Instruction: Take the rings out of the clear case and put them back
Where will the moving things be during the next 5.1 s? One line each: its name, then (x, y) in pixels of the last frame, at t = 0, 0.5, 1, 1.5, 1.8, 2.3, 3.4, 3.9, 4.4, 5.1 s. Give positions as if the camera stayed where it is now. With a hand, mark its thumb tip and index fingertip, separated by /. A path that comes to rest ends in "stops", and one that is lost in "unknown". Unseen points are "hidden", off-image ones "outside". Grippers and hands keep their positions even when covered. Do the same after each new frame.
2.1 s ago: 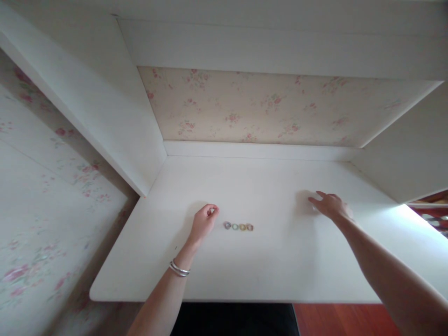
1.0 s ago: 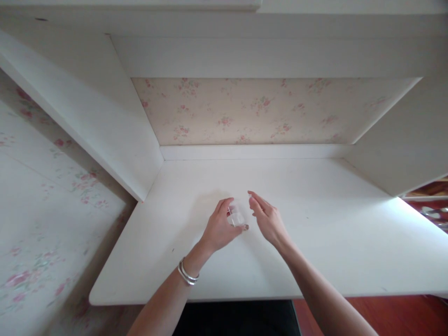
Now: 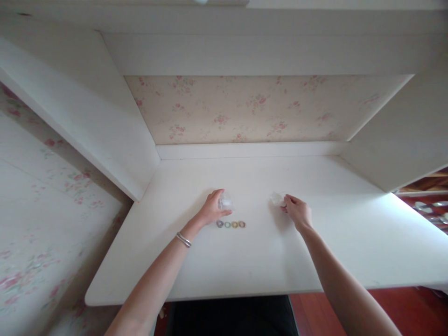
clear case lid: (278, 199) (281, 203) stops
pale purple ring: (220, 223) (220, 223) (220, 223) (222, 223) (222, 223) (221, 224) (222, 198) (224, 198) (224, 198) hidden
blue-gray ring: hidden hidden hidden hidden hidden hidden (219, 222) (219, 222) (218, 223) (227, 206)
left hand: (231, 213)/(225, 190) (228, 212)/(223, 192) (220, 215)/(222, 211) (223, 228)/(227, 227) (224, 228)/(228, 227) (222, 227)/(225, 222) (223, 199)/(224, 198) (217, 200)/(219, 197) (205, 213)/(208, 212) (215, 227)/(218, 223)
right hand: (286, 199)/(285, 196) (289, 199)/(288, 204) (289, 203)/(288, 200) (258, 226)/(253, 221) (259, 224)/(254, 221) (259, 224)/(254, 221) (261, 222)/(256, 220) (261, 223)/(255, 221) (223, 227)/(220, 225) (228, 206)/(225, 207)

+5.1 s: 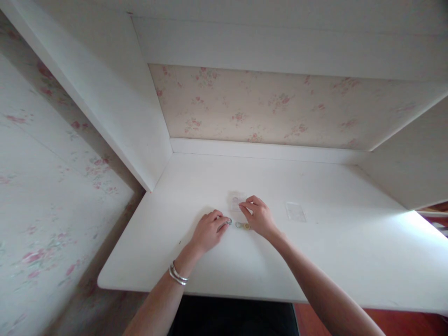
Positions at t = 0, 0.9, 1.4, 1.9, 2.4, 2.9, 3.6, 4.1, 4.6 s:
gray ring: hidden hidden (229, 224) (229, 224) (229, 224) (227, 223) (240, 198) (236, 198) (236, 198)
left hand: (227, 225)/(231, 222) (228, 225)/(228, 226) (231, 208)/(230, 210) (238, 194)/(238, 196) (223, 201)/(224, 202) (219, 207)/(221, 208) (228, 227)/(229, 228) (226, 221)/(228, 225) (223, 203)/(224, 205)
right hand: (242, 206)/(239, 207) (257, 201)/(253, 201) (270, 225)/(264, 224) (272, 225)/(266, 224) (260, 230)/(254, 228) (231, 226)/(228, 228) (242, 199)/(238, 199) (243, 197)/(240, 197) (263, 224)/(258, 222)

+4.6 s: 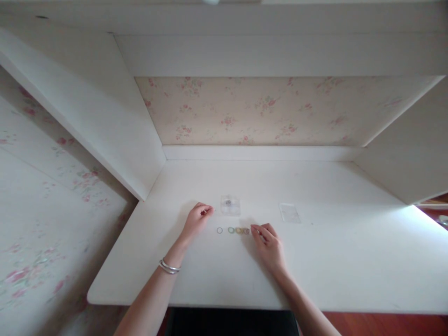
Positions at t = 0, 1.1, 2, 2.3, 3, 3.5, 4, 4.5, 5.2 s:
gray ring: (219, 231) (219, 231) (229, 212) (230, 200) stops
green ring: (231, 230) (231, 230) (231, 230) (231, 230) (231, 230) (233, 230) (233, 225) (228, 208) (228, 211)
left hand: (213, 209)/(214, 211) (212, 211)/(213, 211) (212, 214)/(215, 216) (212, 216)/(215, 217) (215, 218)/(218, 219) (235, 234)/(237, 233) (235, 225)/(237, 226) (229, 208)/(231, 208) (220, 218)/(222, 219)
right hand: (254, 228)/(250, 226) (236, 239)/(230, 235) (229, 213)/(227, 214) (230, 199)/(227, 201) (252, 219)/(250, 221) (259, 226)/(255, 226) (261, 227)/(256, 227) (260, 227)/(256, 228) (234, 234)/(234, 239)

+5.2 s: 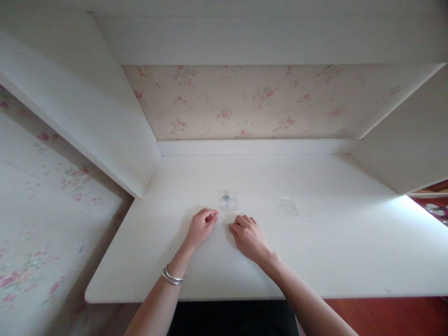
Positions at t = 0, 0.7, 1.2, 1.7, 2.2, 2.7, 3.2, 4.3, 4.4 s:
green ring: (230, 226) (226, 205) stops
yellow ring: (237, 225) (237, 225) (237, 225) (237, 225) (237, 225) (237, 225) (236, 225) (234, 207) (234, 207)
left hand: (217, 214)/(220, 215) (226, 232)/(229, 233) (226, 231)/(227, 235) (226, 209)/(229, 210) (223, 207)/(225, 208) (227, 219)/(228, 221) (227, 220)/(228, 223) (228, 223)/(230, 225) (232, 225)/(233, 226)
right hand: (232, 229)/(232, 234) (226, 203)/(224, 206) (243, 209)/(241, 210) (261, 218)/(257, 219) (254, 224)/(249, 224) (240, 227)/(236, 225) (239, 226)/(235, 227) (256, 213)/(252, 215) (258, 215)/(254, 217)

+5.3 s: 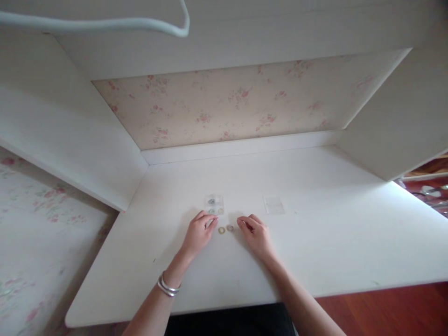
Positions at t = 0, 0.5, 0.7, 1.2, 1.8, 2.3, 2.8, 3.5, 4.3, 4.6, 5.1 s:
yellow ring: (222, 230) (222, 230) (222, 230) (220, 231) (217, 210) (218, 211) (218, 211) hidden hidden hidden hidden
left hand: (217, 220)/(220, 219) (218, 210)/(221, 209) (212, 215)/(215, 215) (205, 222)/(209, 222) (215, 238)/(219, 237) (214, 234)/(216, 236) (216, 233)/(219, 234) (217, 206)/(218, 205) (202, 220)/(206, 220) (202, 223)/(207, 223) (203, 227)/(208, 227)
right hand: (241, 221)/(237, 223) (243, 220)/(238, 222) (235, 230)/(230, 228) (223, 235)/(220, 236) (218, 209)/(216, 210) (231, 216)/(229, 216) (237, 220)/(235, 220) (241, 220)/(236, 221) (221, 238)/(217, 237) (220, 235)/(218, 237) (218, 238)/(218, 241)

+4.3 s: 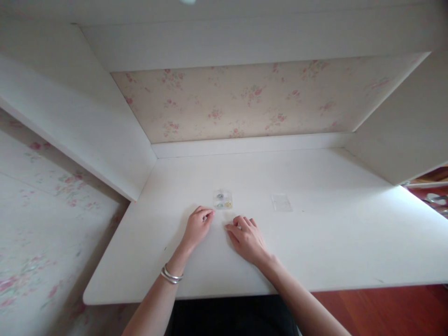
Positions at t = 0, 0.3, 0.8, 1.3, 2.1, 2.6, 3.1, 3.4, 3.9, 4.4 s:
yellow ring: (227, 227) (227, 225) (227, 229) (230, 207) stops
pink ring: (238, 222) (238, 222) (238, 222) (238, 222) (238, 222) (239, 222) (240, 222) (231, 205) (228, 193) (228, 196)
left hand: (213, 212)/(217, 213) (213, 215)/(217, 216) (214, 219)/(218, 219) (214, 220)/(218, 222) (216, 220)/(220, 222) (239, 227)/(242, 225) (240, 223)/(242, 223) (230, 207)/(232, 206) (228, 194)/(230, 194) (225, 209)/(229, 209)
right hand: (232, 230)/(227, 229) (230, 228)/(228, 230) (229, 230)/(228, 233) (231, 207)/(230, 209) (244, 207)/(243, 209) (249, 214)/(247, 216) (249, 216)/(246, 216) (244, 226)/(238, 224) (246, 224)/(239, 224) (247, 216)/(241, 215)

